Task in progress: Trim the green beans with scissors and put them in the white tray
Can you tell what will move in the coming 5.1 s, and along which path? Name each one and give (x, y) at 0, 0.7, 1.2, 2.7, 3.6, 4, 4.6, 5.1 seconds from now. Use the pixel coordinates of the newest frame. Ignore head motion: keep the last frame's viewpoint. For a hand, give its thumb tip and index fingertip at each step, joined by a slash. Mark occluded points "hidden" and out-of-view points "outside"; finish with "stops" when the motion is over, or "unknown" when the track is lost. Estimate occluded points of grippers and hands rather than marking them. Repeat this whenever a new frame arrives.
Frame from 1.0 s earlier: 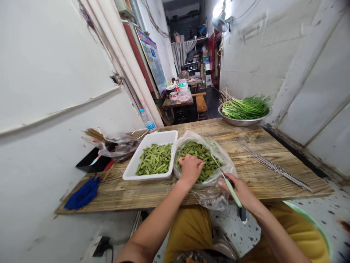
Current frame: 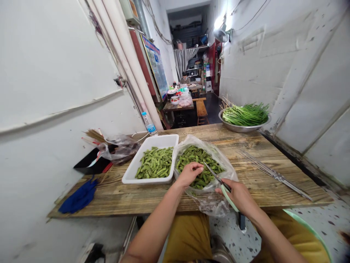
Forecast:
left hand: (205, 169)/(205, 168) (205, 166)/(203, 166) (208, 170)/(203, 172) (207, 172)/(206, 177) (203, 171)/(202, 170) (205, 173)/(202, 173) (188, 169)/(190, 171) (200, 168)/(201, 166)
right hand: (219, 187)/(218, 184) (216, 189)/(218, 178) (215, 188)/(215, 179) (219, 189)/(218, 187) (215, 190)/(214, 182) (214, 189)/(214, 185) (215, 193)/(215, 184) (213, 191)/(214, 183)

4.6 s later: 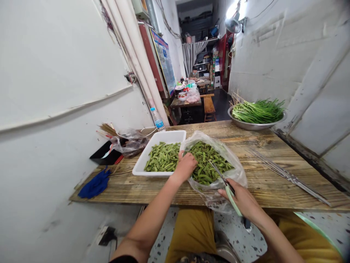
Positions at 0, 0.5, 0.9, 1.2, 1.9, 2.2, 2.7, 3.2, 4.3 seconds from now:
green bean pod: hidden (208, 163) (211, 165) (211, 165) (208, 167) (200, 165) hidden hidden hidden
left hand: (195, 165)/(197, 167) (208, 164)/(209, 163) (212, 166)/(212, 167) (213, 165)/(211, 165) (208, 162)/(204, 165) (195, 159)/(193, 160) (202, 158)/(203, 159) (211, 162)/(208, 161) (207, 161)/(204, 160)
right hand: (222, 190)/(222, 181) (220, 188)/(221, 180) (222, 186)/(221, 178) (224, 184)/(222, 181) (219, 188)/(219, 182) (218, 189)/(219, 189) (225, 191)/(225, 187) (216, 190)/(218, 182) (220, 188)/(220, 188)

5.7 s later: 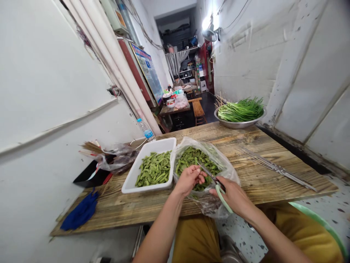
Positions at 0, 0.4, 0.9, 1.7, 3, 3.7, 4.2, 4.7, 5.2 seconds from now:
scissors with pale green handles: (217, 183) (218, 185) (231, 186) (221, 185) (221, 186) (219, 187) (224, 183) (231, 184) (232, 187)
green bean pod: hidden hidden (199, 161) (200, 164) (203, 170) (204, 172) (204, 172) hidden hidden
left hand: (202, 169)/(202, 170) (204, 171)/(203, 173) (200, 164)/(199, 163) (202, 165)/(200, 165) (204, 170)/(203, 170) (205, 171)/(203, 173) (203, 173)/(204, 172) (202, 164)/(204, 160) (208, 168)/(209, 167)
right hand: (212, 188)/(213, 183) (213, 189)/(212, 184) (228, 189)/(227, 183) (215, 190)/(215, 183) (216, 191)/(216, 182) (216, 191)/(218, 181) (221, 187)/(221, 176) (227, 187)/(227, 178) (227, 190)/(229, 181)

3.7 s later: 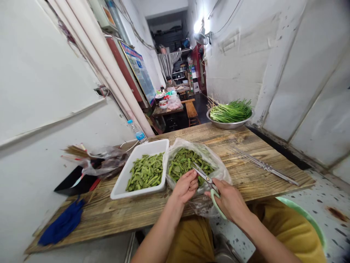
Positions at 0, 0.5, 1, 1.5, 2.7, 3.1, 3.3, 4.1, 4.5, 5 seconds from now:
scissors with pale green handles: (212, 186) (217, 182) (223, 183) (223, 186) (225, 189) (217, 183) (216, 183) (209, 184) stops
green bean pod: hidden hidden hidden hidden hidden (200, 166) (200, 167) (197, 170) (193, 170) (198, 172)
left hand: (198, 172)/(196, 174) (196, 173)/(197, 173) (195, 165)/(197, 160) (201, 168)/(202, 167) (202, 161)/(203, 160) (202, 167)/(200, 168) (201, 168)/(200, 168) (199, 171)/(197, 170) (195, 169)/(192, 169) (197, 169)/(195, 171)
right hand: (209, 190)/(211, 181) (213, 186)/(213, 176) (219, 186)/(219, 177) (219, 189)/(221, 181) (222, 193)/(223, 184) (216, 187)/(215, 179) (214, 186)/(213, 179) (204, 188)/(205, 185) stops

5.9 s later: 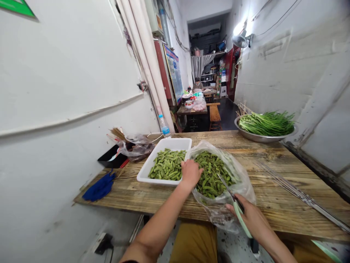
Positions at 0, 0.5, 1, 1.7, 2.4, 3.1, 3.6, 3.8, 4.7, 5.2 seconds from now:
scissors with pale green handles: (234, 200) (236, 196) (234, 196) (233, 196) (232, 202) (239, 206) (240, 204) (244, 204) (236, 159) (240, 161)
green bean pod: hidden (217, 174) (218, 178) (214, 177) (208, 181) hidden hidden hidden hidden hidden
left hand: (202, 168)/(199, 169) (218, 174)/(221, 178) (221, 177)/(222, 184) (214, 173)/(210, 176) (209, 180)/(203, 181) (204, 179)/(202, 181) (212, 186)/(215, 184) (215, 178)/(219, 179) (228, 160)/(223, 155) (223, 172)/(230, 168)
right hand: (229, 205)/(231, 197) (232, 200)/(232, 191) (229, 200)/(228, 192) (228, 201)/(229, 192) (227, 206)/(226, 201) (236, 214)/(237, 201) (238, 211)/(237, 200) (241, 209)/(239, 200) (233, 160)/(235, 159) (237, 155)/(238, 154)

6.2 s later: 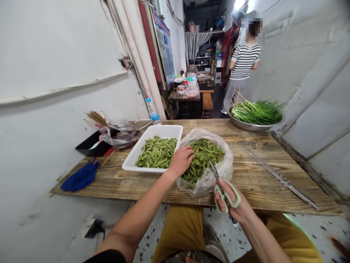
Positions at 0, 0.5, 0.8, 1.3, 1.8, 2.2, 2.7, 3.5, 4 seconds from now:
green bean pod: hidden (205, 165) (204, 166) (204, 167) (203, 165) (204, 167) (204, 166) (201, 163) (187, 153)
left hand: (194, 156)/(196, 154) (208, 167)/(206, 165) (207, 167)/(205, 165) (207, 169)/(206, 165) (206, 165)/(202, 164) (207, 169)/(207, 166) (208, 169)/(209, 169) (203, 162)/(199, 163) (188, 153)/(188, 151)
right hand: (220, 180)/(213, 184) (215, 190)/(218, 175) (213, 193)/(216, 176) (212, 189)/(212, 180) (213, 189)/(214, 176) (216, 187)/(217, 174) (213, 188)/(216, 173) (212, 190)/(215, 176) (216, 186)/(217, 178)

